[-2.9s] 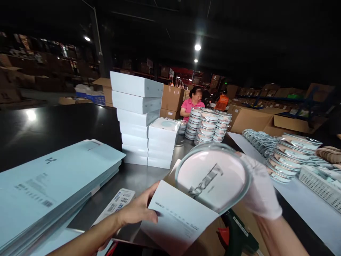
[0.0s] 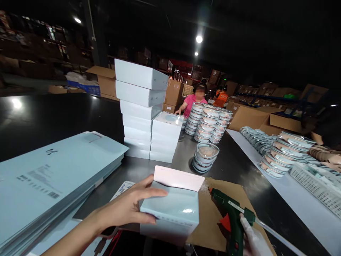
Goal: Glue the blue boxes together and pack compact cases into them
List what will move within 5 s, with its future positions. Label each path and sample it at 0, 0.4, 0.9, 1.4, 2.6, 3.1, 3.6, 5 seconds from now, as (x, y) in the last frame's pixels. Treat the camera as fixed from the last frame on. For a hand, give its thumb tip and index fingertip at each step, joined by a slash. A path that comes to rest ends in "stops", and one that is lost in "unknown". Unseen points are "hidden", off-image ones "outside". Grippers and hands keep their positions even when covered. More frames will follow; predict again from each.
green hot glue gun: (232, 212) (238, 219) (238, 219) (238, 219) (238, 219) (238, 219) (238, 219) hidden
light blue box: (172, 206) (172, 211) (168, 207) (199, 171) (170, 113) stops
light blue box: (53, 174) (53, 174) (53, 174) (53, 174) (134, 214) (166, 224) (183, 199) (160, 237)
left hand: (155, 221)/(167, 195) (155, 220)/(159, 188) (156, 215)/(165, 208) (139, 181)/(143, 159) (111, 201)/(91, 201) (148, 238)/(162, 214) (160, 179)/(166, 171) (152, 252)/(159, 220)
right hand: (238, 209)/(233, 222) (192, 222)/(203, 183) (184, 222)/(177, 204) (204, 182)/(211, 164) (172, 246)/(169, 215) (206, 217)/(206, 192) (210, 197)/(218, 177) unknown

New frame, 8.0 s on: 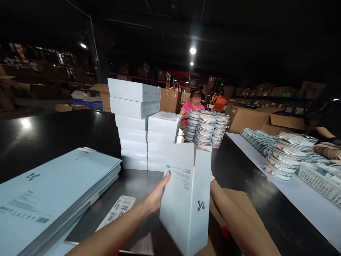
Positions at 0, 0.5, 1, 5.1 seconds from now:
light blue box: (186, 199) (185, 193) (170, 239) (207, 154)
left hand: (171, 170)/(182, 181) (175, 174)/(179, 176) (148, 244)/(156, 202) (121, 192)/(124, 175)

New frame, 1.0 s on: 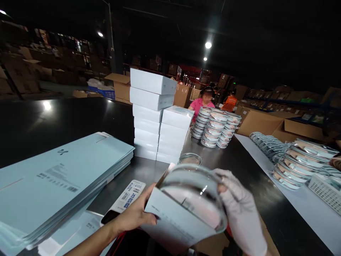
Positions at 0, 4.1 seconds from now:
light blue box: (178, 224) (221, 152)
left hand: (160, 225)/(166, 190) (140, 176)/(143, 161)
right hand: (223, 182)/(214, 176) (212, 179)/(220, 167)

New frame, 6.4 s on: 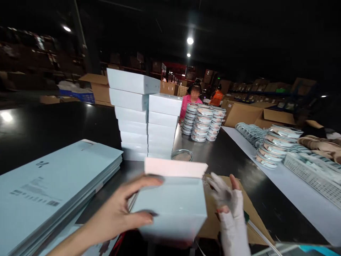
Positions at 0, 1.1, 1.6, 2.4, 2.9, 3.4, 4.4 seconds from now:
green hot glue gun: (247, 220) (182, 233) (196, 222) (218, 205) stops
light blue box: (172, 203) (162, 236) (155, 237) (158, 251) (146, 245) (152, 252) (178, 216)
clear round compact cases: (182, 156) (182, 156) (182, 156) (182, 156) (182, 156) (182, 156) (202, 186)
left hand: (152, 214)/(157, 184) outside/(160, 220) (140, 252)/(145, 217) outside/(138, 229) (130, 227)/(135, 217) outside/(155, 210) (163, 221)/(167, 181)
right hand: (220, 199)/(225, 177) (212, 228)/(209, 218) unknown

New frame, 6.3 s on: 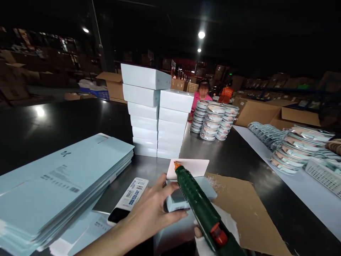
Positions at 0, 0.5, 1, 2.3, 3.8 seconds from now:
green hot glue gun: hidden hidden (236, 208) (232, 195) (232, 195)
light blue box: (181, 206) (182, 206) (180, 205) (212, 78) (186, 83)
light blue box: (61, 174) (61, 174) (61, 174) (61, 174) (173, 219)
left hand: (182, 210)/(186, 187) (172, 207)/(175, 184) (162, 219)/(174, 193) (125, 175)/(130, 165) (152, 234)/(166, 197)

